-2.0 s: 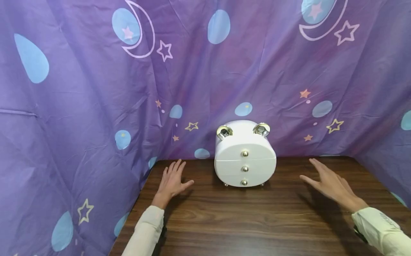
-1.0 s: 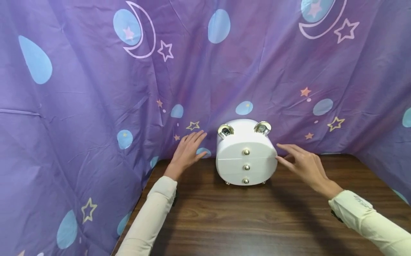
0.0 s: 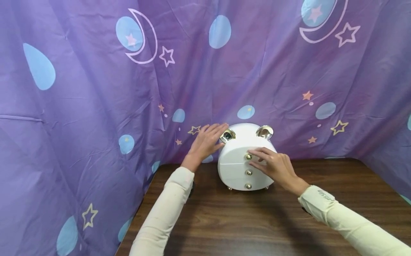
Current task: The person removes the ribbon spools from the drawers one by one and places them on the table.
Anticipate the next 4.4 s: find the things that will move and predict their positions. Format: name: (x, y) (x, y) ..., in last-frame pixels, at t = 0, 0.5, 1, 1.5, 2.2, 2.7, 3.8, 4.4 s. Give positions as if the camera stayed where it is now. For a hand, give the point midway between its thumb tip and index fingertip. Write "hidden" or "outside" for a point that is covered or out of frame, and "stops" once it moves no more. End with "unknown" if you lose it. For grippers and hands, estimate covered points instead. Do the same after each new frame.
white arch-topped drawer with gold knob: (248, 156) (248, 156) (248, 158) (249, 162) (252, 172) (253, 179) stops
right hand: (254, 157) (254, 156) (254, 160) (255, 165) (258, 174) (259, 179) (260, 162) (252, 158)

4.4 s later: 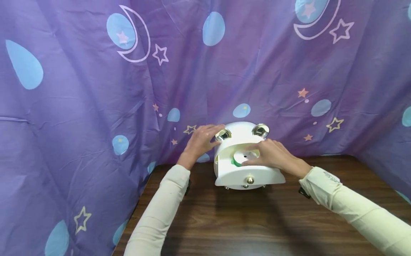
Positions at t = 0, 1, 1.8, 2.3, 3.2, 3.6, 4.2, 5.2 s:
green ribbon spool: (244, 159) (246, 158) (273, 143) (308, 158) (318, 180) stops
right hand: (247, 157) (249, 157) (275, 145) (308, 158) (318, 179) (316, 180) (312, 155) (256, 181)

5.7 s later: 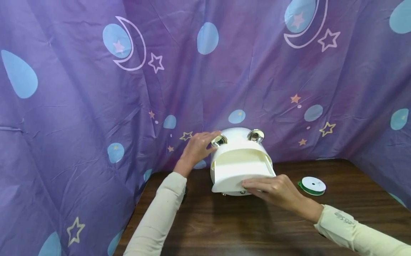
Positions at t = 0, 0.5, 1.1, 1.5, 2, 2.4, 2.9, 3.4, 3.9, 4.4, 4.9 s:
white arch-topped drawer with gold knob: (246, 183) (244, 175) (242, 165) (241, 161) stops
white rectangular drawer with gold knob: hidden (244, 179) (244, 179) (244, 179) (244, 179) (244, 179) (244, 177) (245, 177) (245, 178) (245, 184) (248, 193)
right hand: (251, 186) (249, 179) (246, 167) (245, 162) (245, 164) (246, 175) (247, 178) (248, 179) (247, 179) (248, 185) (252, 195)

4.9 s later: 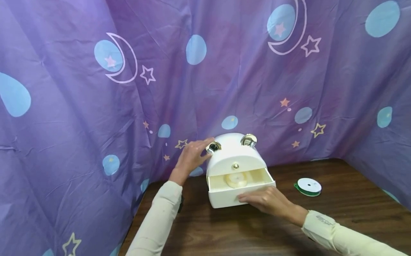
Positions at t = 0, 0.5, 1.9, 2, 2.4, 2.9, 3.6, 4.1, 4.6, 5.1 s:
white rectangular drawer with gold knob: (242, 196) (243, 203) (245, 206) stops
cream ribbon spool: (236, 180) (236, 180) (236, 180) (236, 180) (236, 180) (237, 186) (237, 186) (242, 183) (264, 177) (305, 185)
right hand: (248, 199) (248, 205) (245, 203) (243, 197) (240, 181) (240, 188) (240, 187) (246, 181) (268, 175) (306, 182)

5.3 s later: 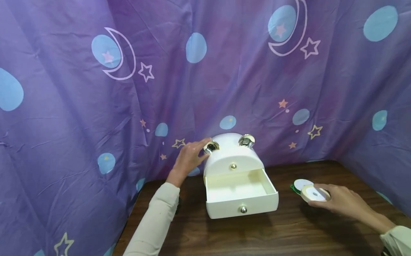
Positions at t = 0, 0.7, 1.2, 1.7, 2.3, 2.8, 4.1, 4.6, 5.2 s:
white rectangular drawer with gold knob: (243, 207) (243, 207) (243, 207) (243, 207) (243, 207) (243, 207) (241, 200) (237, 189) (235, 181)
cream ribbon spool: (315, 196) (326, 201) stops
right hand: (313, 191) (326, 197) (325, 195) (314, 179) (280, 177) (253, 200) (245, 203) (243, 191) (239, 182)

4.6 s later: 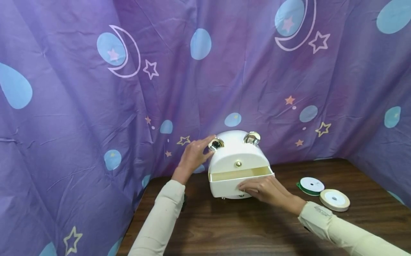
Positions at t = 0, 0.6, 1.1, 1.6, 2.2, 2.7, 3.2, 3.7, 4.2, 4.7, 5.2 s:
white rectangular drawer with gold knob: (242, 187) (240, 179) stops
white round-bottomed drawer with gold knob: (241, 197) (241, 197) (241, 197) (240, 193) (240, 193) (242, 198) (246, 212) (249, 219) stops
right hand: (247, 189) (244, 180) (246, 187) (246, 194) (247, 195) (249, 200) (254, 215) (257, 221) (250, 220) (248, 195) (246, 198)

